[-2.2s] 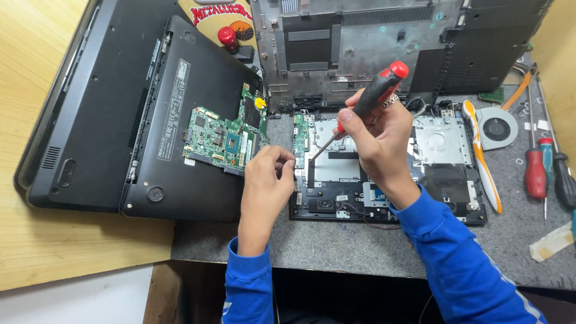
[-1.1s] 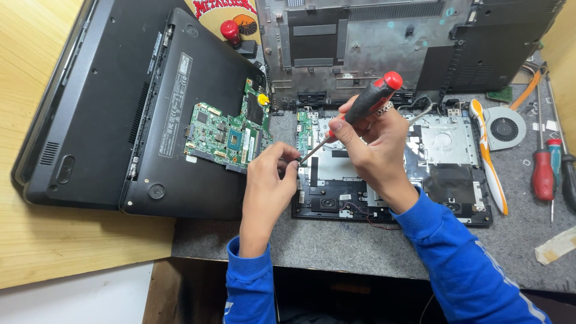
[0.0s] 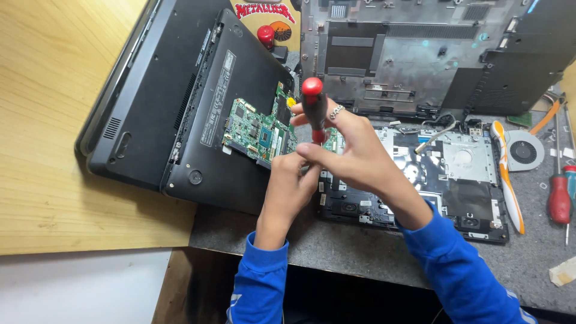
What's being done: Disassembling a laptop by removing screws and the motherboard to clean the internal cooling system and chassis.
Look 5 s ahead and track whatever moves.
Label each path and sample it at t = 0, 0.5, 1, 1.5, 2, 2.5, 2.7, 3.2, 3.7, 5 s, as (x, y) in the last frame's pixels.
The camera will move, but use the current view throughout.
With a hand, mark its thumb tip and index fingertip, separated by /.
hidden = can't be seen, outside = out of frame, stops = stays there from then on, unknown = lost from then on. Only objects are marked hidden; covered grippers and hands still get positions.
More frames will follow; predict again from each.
red and black screwdriver: (316, 117) (340, 121) (340, 127) (319, 126) (328, 122) (321, 124) (323, 134) (315, 130) (326, 131) (414, 105)
left hand: (318, 160)/(321, 165) (328, 153)/(335, 154) (327, 157)/(338, 155) (321, 159)/(332, 158) (324, 153)/(332, 151) (323, 156)/(331, 155) (328, 160)/(332, 155) (331, 154)/(331, 166) (323, 153)/(329, 172) (298, 174)/(298, 152)
right hand: (297, 148)/(295, 118) (314, 145)/(309, 125) (324, 148)/(310, 128) (319, 149)/(304, 137) (331, 144)/(308, 133) (321, 142)/(307, 141) (314, 156)/(319, 143) (310, 155)/(319, 141) (319, 152)/(308, 142) (427, 77)/(383, 100)

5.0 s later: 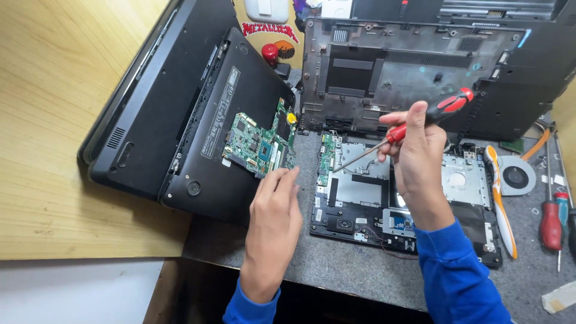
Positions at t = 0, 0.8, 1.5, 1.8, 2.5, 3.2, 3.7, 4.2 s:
red and black screwdriver: (409, 128) (403, 132) (430, 121) (437, 120) (431, 122) (429, 121) (420, 124) (425, 123)
left hand: (295, 190)/(296, 167) (304, 194)/(302, 188) (324, 135)/(330, 147) (329, 126)/(338, 142) (332, 126)/(343, 139) (331, 126)/(342, 140) (327, 131)/(338, 141) (325, 141)/(336, 139)
right hand: (422, 103)/(381, 122) (401, 108)/(373, 127) (409, 107)/(415, 111) (423, 105)/(438, 108) (416, 108)/(431, 111) (413, 109)/(428, 113) (403, 112)/(416, 114) (412, 109)/(423, 112)

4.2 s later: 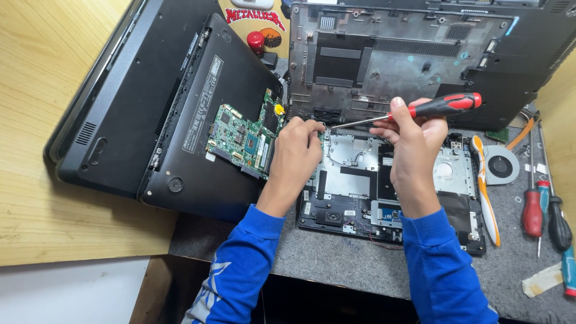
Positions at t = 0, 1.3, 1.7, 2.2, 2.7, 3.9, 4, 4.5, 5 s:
left hand: (310, 132)/(321, 130) (313, 138)/(316, 133) (315, 139)/(317, 132) (313, 138)/(317, 132) (309, 135)/(318, 128) (319, 135)/(303, 110) (318, 135)/(301, 109) (315, 138)/(304, 113) (318, 136)/(305, 112)

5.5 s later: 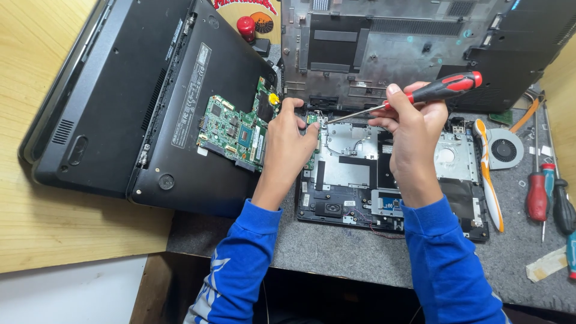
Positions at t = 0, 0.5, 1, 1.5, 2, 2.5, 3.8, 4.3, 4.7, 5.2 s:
red and black screwdriver: (410, 97) (412, 98) (412, 98) (414, 98) (414, 98) (413, 98) (393, 103) stops
left hand: (313, 126)/(300, 104) (316, 126)/(300, 103) (310, 123)/(302, 105) (307, 129)/(310, 127) (305, 134)/(310, 133) (308, 133)/(316, 133) (306, 132)/(314, 127) (307, 135)/(310, 132) (308, 134)/(310, 136) (312, 132)/(316, 134)
right hand: (390, 87)/(405, 85) (392, 86)/(407, 85) (392, 87)/(407, 86) (394, 86)/(408, 85) (394, 85)/(409, 84) (394, 85)/(409, 85) (369, 97)/(385, 90) stops

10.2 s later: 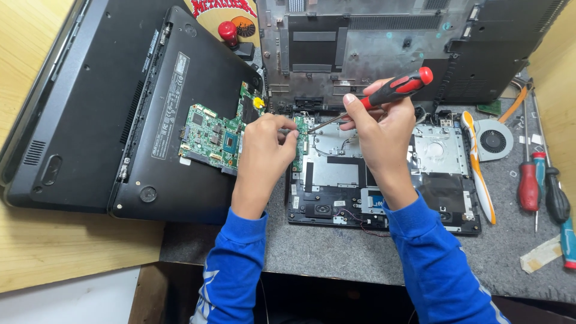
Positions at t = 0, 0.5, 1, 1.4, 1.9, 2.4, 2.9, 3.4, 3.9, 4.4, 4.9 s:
red and black screwdriver: (373, 100) (373, 100) (373, 100) (373, 101) (373, 100) (379, 99) (377, 99) (374, 100) (372, 101) (336, 83) (303, 73)
left hand: (294, 132)/(297, 126) (295, 133)/(299, 131) (296, 132)/(298, 133) (295, 129)/(298, 132) (299, 132)/(303, 133) (300, 136)/(305, 134) (300, 134)/(305, 131) (298, 134)/(305, 131) (298, 134)/(304, 131) (310, 128)/(307, 118) (308, 118)/(313, 110)
right hand: (347, 96)/(364, 88) (347, 97)/(363, 89) (347, 97)/(363, 89) (347, 97)/(363, 89) (347, 97)/(363, 89) (353, 94)/(369, 87) (349, 95)/(366, 87) (345, 97)/(364, 88) (344, 97)/(362, 88) (308, 92)/(325, 88) (298, 91)/(288, 63)

